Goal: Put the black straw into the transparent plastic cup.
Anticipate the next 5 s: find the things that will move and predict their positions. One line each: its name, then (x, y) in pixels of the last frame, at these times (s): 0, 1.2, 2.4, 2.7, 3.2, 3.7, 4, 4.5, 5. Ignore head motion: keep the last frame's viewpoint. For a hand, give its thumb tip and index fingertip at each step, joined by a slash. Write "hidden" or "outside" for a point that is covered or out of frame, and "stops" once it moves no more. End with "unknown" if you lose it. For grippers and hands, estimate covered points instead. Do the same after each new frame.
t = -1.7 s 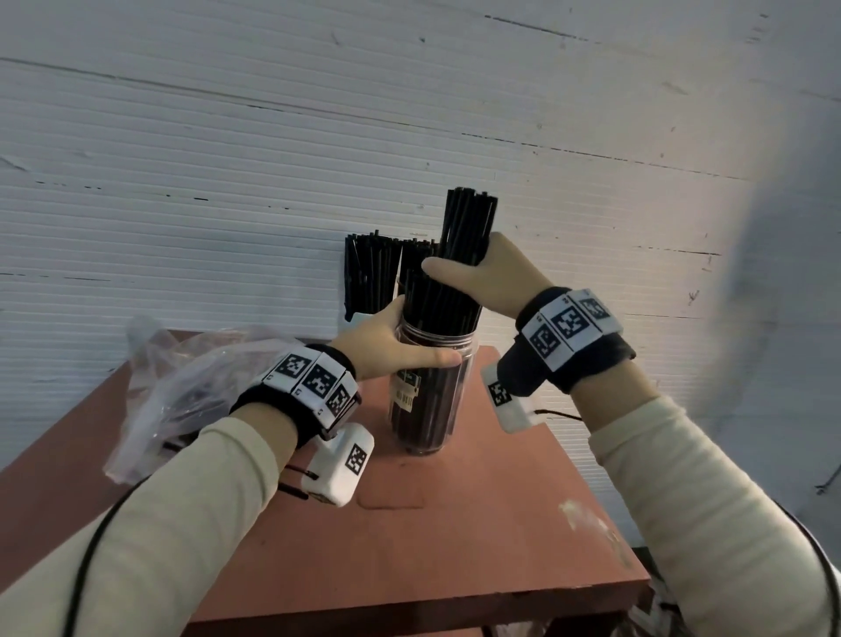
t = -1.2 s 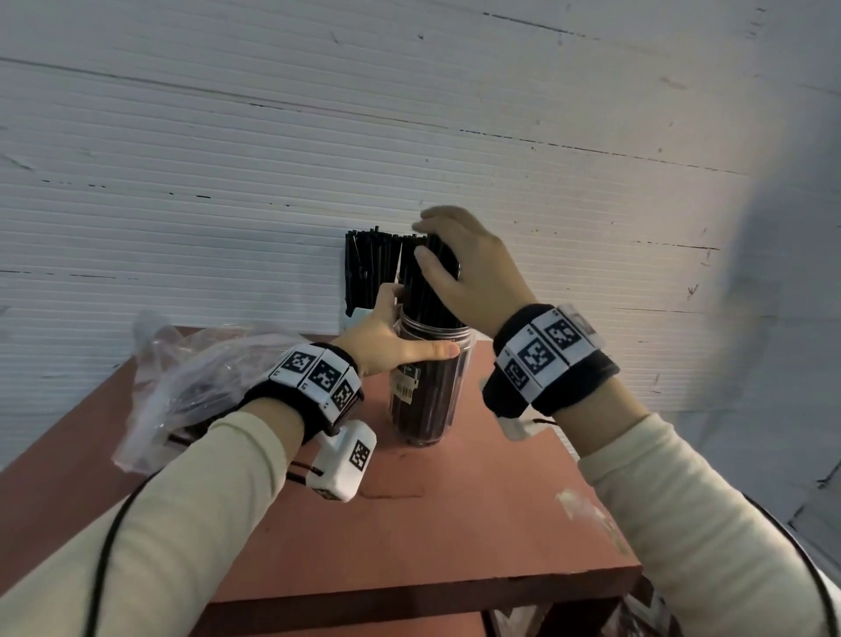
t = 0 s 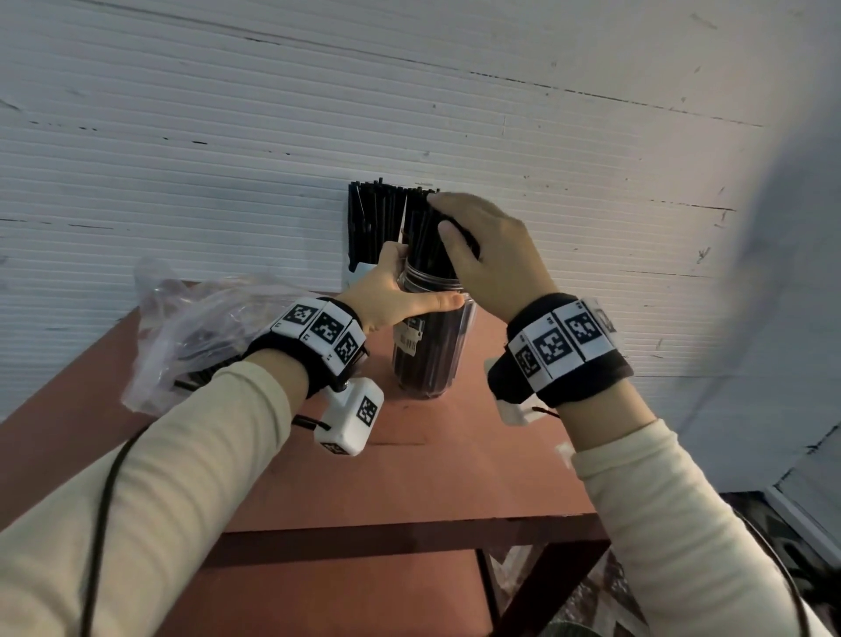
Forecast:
clear plastic cup with label: (431, 338) (409, 334) stops
bundle of black straws: (204, 376) (204, 376) (196, 398) (211, 381) (282, 394) (358, 333) (357, 382) (369, 340) (493, 256)
clear plastic bag: (210, 335) (210, 335) (218, 342) (226, 341) (205, 335) stops
left hand: (470, 300)/(420, 257) (271, 261)/(288, 245) (201, 343)/(231, 292) (202, 342)/(230, 292) (314, 408)/(343, 329) (436, 316)/(417, 336) (431, 366)/(418, 377) (436, 362)/(417, 397) (489, 351)/(446, 282)
right hand: (449, 219)/(434, 193) (317, 327)/(317, 309) (235, 417)/(201, 371) (265, 390)/(235, 375) (362, 395)/(309, 388) (367, 250)/(363, 178) (346, 304)/(333, 288) (347, 332)/(406, 202) (429, 260)/(438, 272)

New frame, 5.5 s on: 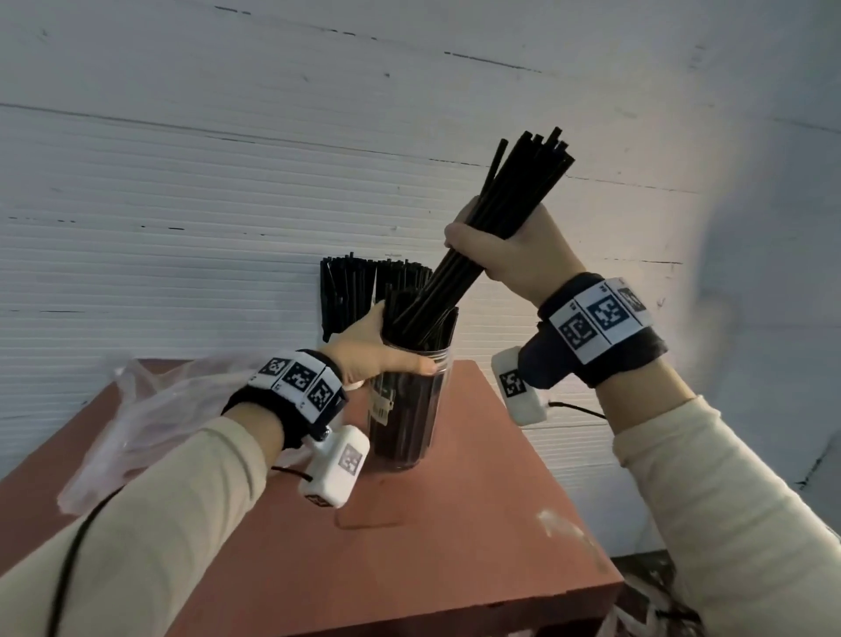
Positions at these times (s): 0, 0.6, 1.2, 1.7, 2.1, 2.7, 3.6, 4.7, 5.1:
clear plastic cup with label: (406, 411) (404, 411) (406, 422) (409, 422) (409, 422) (406, 425) (405, 427) stops
bundle of black straws: (476, 243) (464, 240) (469, 255) (467, 252) (468, 256) (447, 288) (429, 320) (424, 340) (418, 335)
left hand: (430, 371)/(415, 314) (446, 347)/(425, 317) (437, 367)/(430, 333) (444, 356)/(430, 327) (417, 364)/(417, 341) (431, 403)/(403, 325) (421, 396)/(401, 339) stops
right hand: (450, 229)/(454, 240) (433, 233)/(439, 244) (436, 245)/(452, 263) (435, 238)/(455, 261) (438, 242)/(460, 265) (417, 285)/(443, 309) (421, 273)/(426, 240) (432, 313)/(430, 293) (430, 311)/(422, 298)

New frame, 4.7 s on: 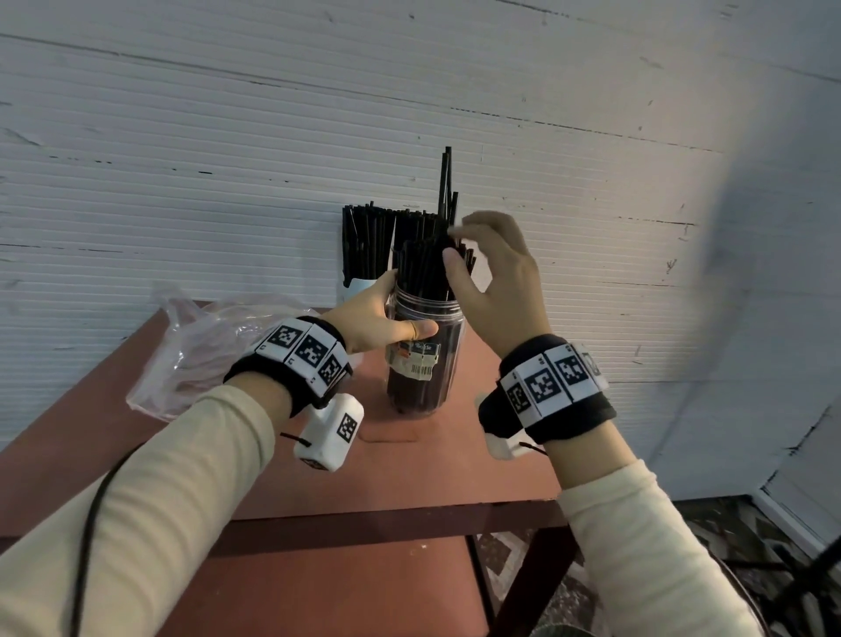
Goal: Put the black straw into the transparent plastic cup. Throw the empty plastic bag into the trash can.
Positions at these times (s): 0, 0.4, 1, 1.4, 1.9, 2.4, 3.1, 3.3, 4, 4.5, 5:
clear plastic cup with label: (424, 356) (415, 334) (411, 333) (410, 341) (408, 350) (413, 351) (458, 332) (477, 308) (463, 271) (456, 271) (456, 271)
clear plastic bag: (210, 351) (210, 351) (210, 351) (210, 351) (210, 351) (210, 351) (210, 351) (210, 351) (210, 351) (210, 351) (261, 360)
left hand: (437, 326)/(420, 278) (439, 326)/(426, 276) (440, 326)/(424, 275) (438, 328)/(425, 278) (440, 326)/(422, 282) (435, 324)/(417, 285) (414, 290)/(410, 270) (392, 260)/(358, 239) (384, 274)/(344, 260) (363, 243)/(349, 219) (255, 334)/(282, 312)
right hand: (453, 247)/(452, 230) (451, 247)/(443, 236) (437, 195)/(434, 168) (433, 231)/(423, 208) (417, 261)/(420, 228) (430, 261)/(474, 203) (452, 297)/(478, 277) (472, 285)/(503, 267) (463, 260)/(495, 252) (429, 278)/(432, 279) (291, 369)/(285, 359)

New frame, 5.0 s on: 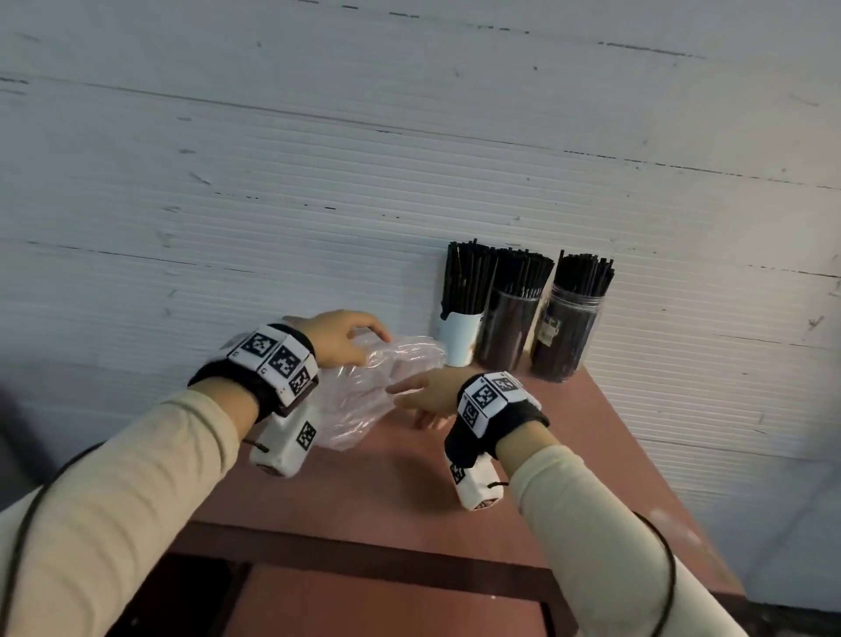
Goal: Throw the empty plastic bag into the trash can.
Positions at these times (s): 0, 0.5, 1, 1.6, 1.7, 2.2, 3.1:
clear plastic bag: (365, 384) (417, 301) (486, 303) (478, 331) (479, 331) (450, 341) (471, 347)
left hand: (366, 361)/(391, 342) (403, 286)/(398, 266) (472, 295)/(495, 310) (403, 339)/(399, 285) (402, 333)/(393, 277) (382, 340)/(367, 270) (456, 329)/(459, 266)
right hand: (394, 397)/(387, 386) (428, 310)/(453, 262) (474, 319)/(491, 249) (549, 324)/(538, 299) (535, 308)/(535, 296) (461, 343)/(515, 249) (473, 334)/(479, 295)

